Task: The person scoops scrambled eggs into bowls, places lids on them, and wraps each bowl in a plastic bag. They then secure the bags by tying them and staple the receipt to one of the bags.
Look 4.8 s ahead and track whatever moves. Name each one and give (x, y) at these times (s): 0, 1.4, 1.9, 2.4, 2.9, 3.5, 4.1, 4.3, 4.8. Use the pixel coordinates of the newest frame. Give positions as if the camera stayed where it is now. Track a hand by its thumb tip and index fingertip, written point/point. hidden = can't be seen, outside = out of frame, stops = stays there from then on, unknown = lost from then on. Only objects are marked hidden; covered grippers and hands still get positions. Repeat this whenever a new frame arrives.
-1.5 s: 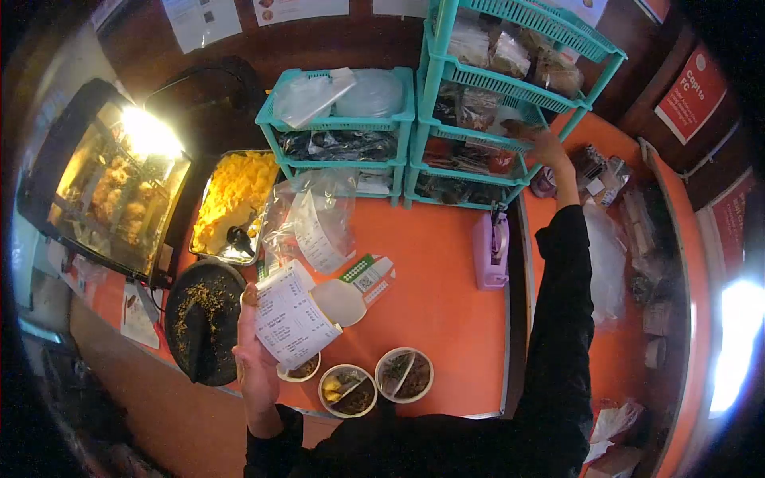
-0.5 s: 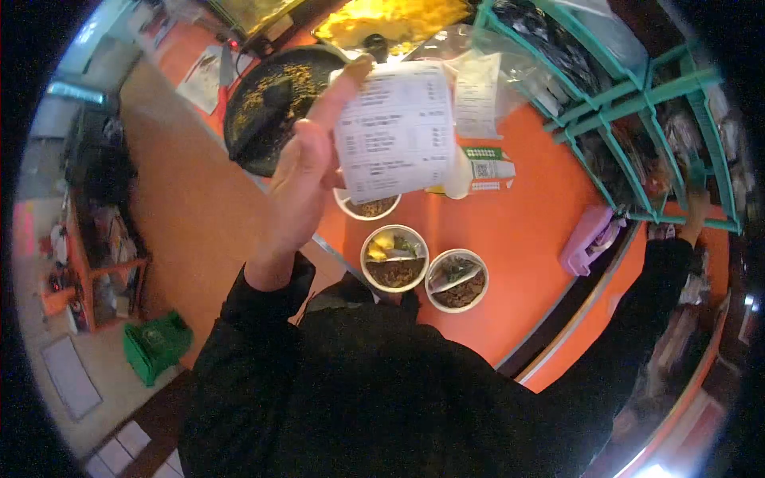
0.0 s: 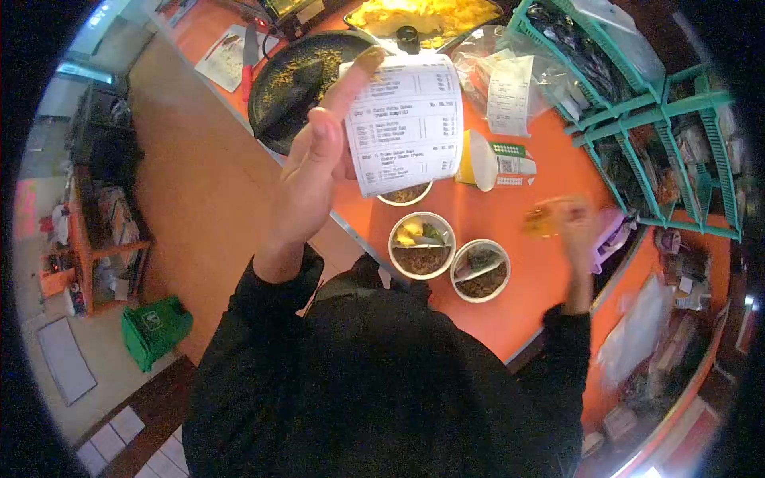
printed order receipt: (406, 125) (552, 132) (576, 146) (581, 150) (586, 154) (590, 145) (476, 67) (437, 78) (360, 112)
orange sauce packet: (544, 219) (428, 234) stops
left hand: (314, 107)/(367, 68) (509, 169)/(491, 39) (543, 172)/(528, 59) unknown
right hand: (559, 209)/(563, 208) (625, 199)/(627, 197) (636, 204)/(635, 204) (635, 207)/(634, 206) (628, 205)/(627, 205) (620, 184)/(623, 185) (613, 163)/(617, 170) (516, 150)/(515, 140) (409, 165)/(405, 155)

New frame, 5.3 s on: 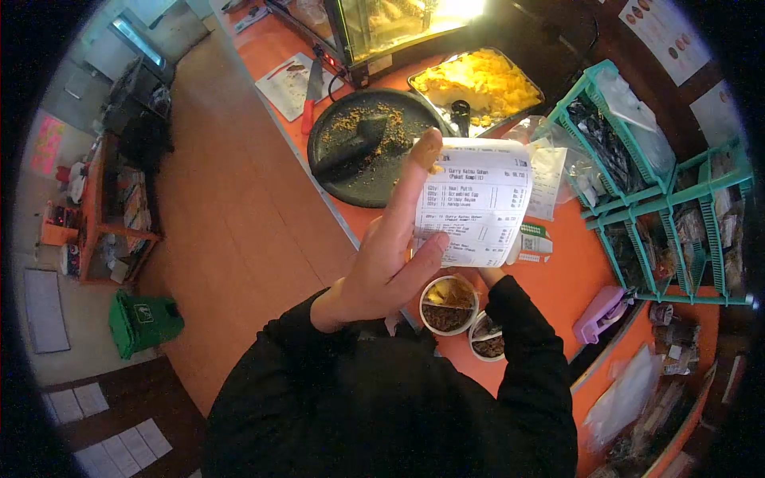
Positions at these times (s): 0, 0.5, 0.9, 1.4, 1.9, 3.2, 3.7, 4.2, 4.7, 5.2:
printed order receipt: (475, 202) (483, 202) (492, 212) (574, 216) (598, 228) (313, 175) (371, 180) (551, 401) (542, 454) (555, 456)
left hand: (436, 233)/(421, 143) (454, 244)/(410, 134) (458, 240)/(429, 133) (537, 243)/(536, 140) (560, 254)/(556, 165) (303, 203)/(264, 148) (355, 201)/(346, 126) (512, 401)/(555, 371) (492, 456)/(512, 459) (497, 462)/(512, 457)
right hand: (448, 230)/(446, 221) (455, 240)/(455, 230) (459, 242)/(458, 232) (690, 262)/(693, 265) (688, 263)/(693, 266) (451, 213)/(455, 210) (444, 216)/(446, 211) (548, 403)/(574, 393) (550, 453)/(564, 461) (629, 308)/(639, 312)

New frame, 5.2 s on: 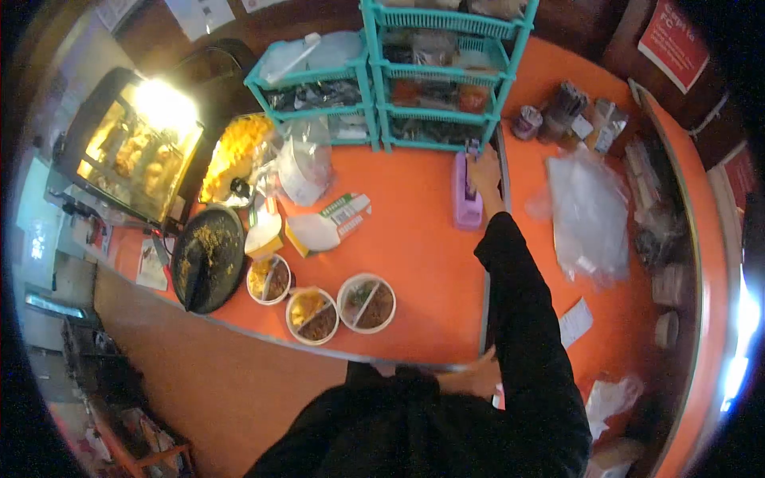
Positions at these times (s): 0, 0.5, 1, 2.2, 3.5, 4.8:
small metal stapler: (473, 149) (477, 141) (557, 334) (557, 346) stops
clear round plastic lid: hidden hidden hidden hidden (296, 6) (266, 347)
clear round plastic lid: hidden hidden hidden hidden (296, 6) (266, 347)
left hand: (500, 394)/(515, 376) (497, 390)/(512, 368) (498, 394)/(524, 372) (210, 324)/(208, 314) (230, 291)/(228, 278) (203, 337)/(225, 286)
right hand: (470, 156)/(485, 148) (468, 144)/(481, 135) (555, 310)/(566, 311) (309, 56)/(327, 45) (296, 27)/(303, 22) (313, 326)/(316, 304)

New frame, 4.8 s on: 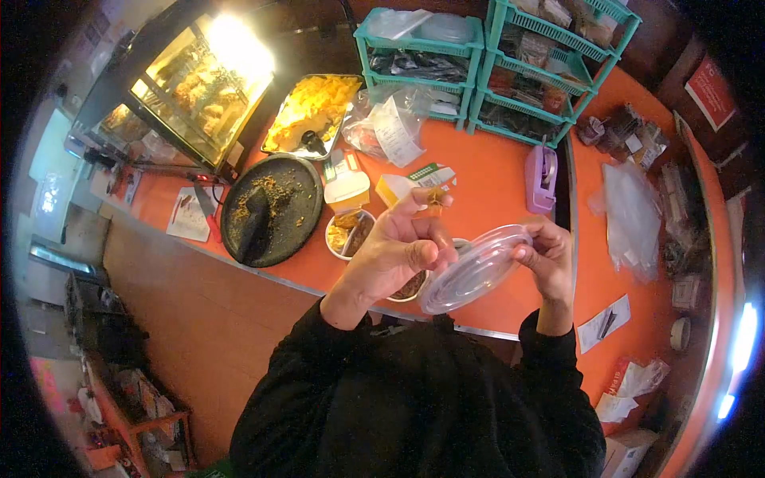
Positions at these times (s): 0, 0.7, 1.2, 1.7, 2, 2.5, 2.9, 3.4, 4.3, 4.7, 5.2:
clear round plastic lid: (476, 269) (456, 271) (443, 233) (451, 239) (468, 242) (483, 245) (482, 248) (479, 252) (440, 222) (434, 228) (443, 240)
clear round plastic lid: (476, 269) (456, 271) (443, 233) (451, 239) (468, 242) (483, 245) (482, 248) (479, 252) (440, 222) (434, 228) (443, 240)
left hand: (429, 249)/(446, 197) (419, 254)/(427, 196) (374, 206)/(371, 191) (436, 263)/(409, 222) (463, 297)/(451, 247) (477, 321)/(477, 293) (475, 326)/(476, 301) (474, 330)/(481, 306) (464, 269)/(450, 271) (466, 266)/(453, 273) (475, 269)/(477, 243)
right hand: (513, 252)/(514, 232) (500, 254)/(498, 236) (509, 257)/(502, 242) (463, 275)/(493, 233) (451, 308)/(468, 266) (481, 325)/(493, 285) (477, 329)/(493, 282) (485, 324)/(491, 286) (473, 262)/(474, 244) (478, 259)/(471, 242) (483, 258)/(481, 248)

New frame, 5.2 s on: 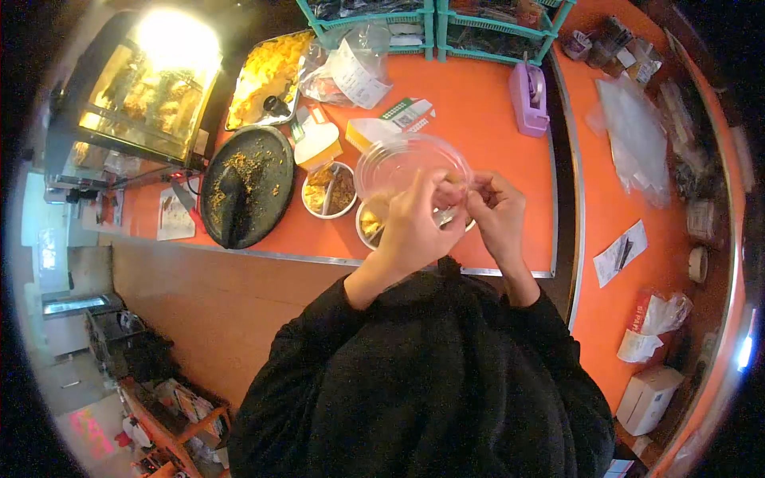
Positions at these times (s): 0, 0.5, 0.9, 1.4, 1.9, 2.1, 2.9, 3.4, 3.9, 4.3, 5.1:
clear round plastic lid: (414, 178) (444, 173) (482, 210) (543, 225) (536, 217) (523, 222) (523, 275) (528, 245) (543, 242) (544, 243) (533, 239)
clear round plastic lid: (414, 178) (444, 173) (482, 210) (543, 225) (536, 217) (523, 222) (523, 275) (528, 245) (543, 242) (544, 243) (533, 239)
left hand: (459, 206)/(454, 175) (479, 207)/(487, 194) (519, 237)/(529, 225) (553, 245)/(545, 205) (551, 247)/(555, 233) (542, 258)/(549, 243) (519, 272)/(535, 250) (538, 267)/(530, 238) (535, 267)/(539, 244) (533, 263)/(537, 248) (517, 257)/(510, 241)
right hand: (468, 192)/(464, 180) (483, 198)/(481, 189) (520, 217)/(515, 216) (549, 242)/(546, 237) (555, 233)/(553, 224) (551, 240)/(552, 225) (531, 283)/(528, 280) (531, 266)/(530, 266) (528, 261)/(528, 264) (525, 255)/(528, 260) (520, 261)/(520, 252)

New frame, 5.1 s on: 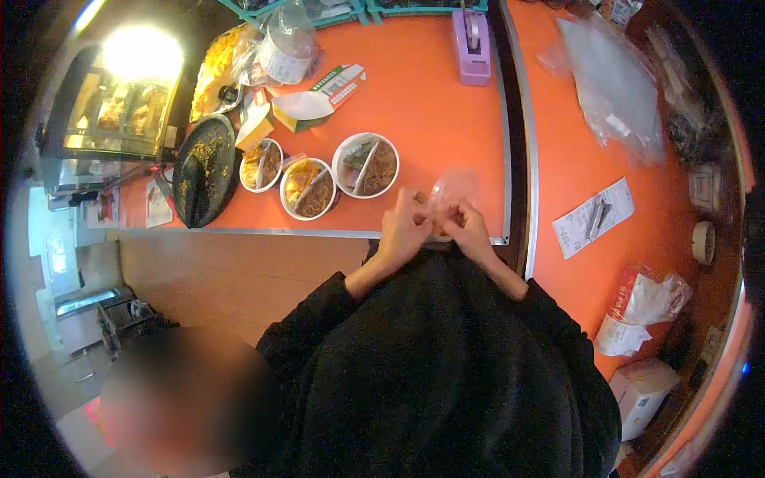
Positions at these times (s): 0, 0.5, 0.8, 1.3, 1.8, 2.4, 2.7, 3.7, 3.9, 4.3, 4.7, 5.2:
clear round plastic lid: (453, 196) (455, 194) (452, 199) (462, 202) (461, 201) (443, 201) (444, 197) (432, 185) (435, 186) (436, 186) (455, 139) (368, 165)
clear round plastic lid: (453, 196) (455, 194) (452, 199) (462, 202) (461, 201) (443, 201) (444, 197) (432, 185) (435, 186) (436, 186) (422, 212) (401, 201)
left hand: (430, 218)/(419, 200) (430, 215)/(421, 197) (430, 216)/(424, 203) (429, 213)/(422, 206) (427, 220)/(416, 213) (427, 219)/(413, 217) (428, 217)/(414, 209) (430, 212)/(421, 206) (429, 211)/(423, 204) (421, 202)/(417, 201) (397, 218)/(397, 217) (367, 200)/(345, 176)
right hand: (439, 223)/(441, 213) (434, 224)/(439, 211) (432, 230)/(438, 223) (433, 227)/(439, 224) (432, 230)/(439, 227) (430, 232)/(439, 223) (431, 226)/(440, 216) (430, 222)/(436, 210) (429, 222)/(436, 210) (425, 214)/(433, 205) (483, 137)/(482, 132) (383, 130)/(384, 130)

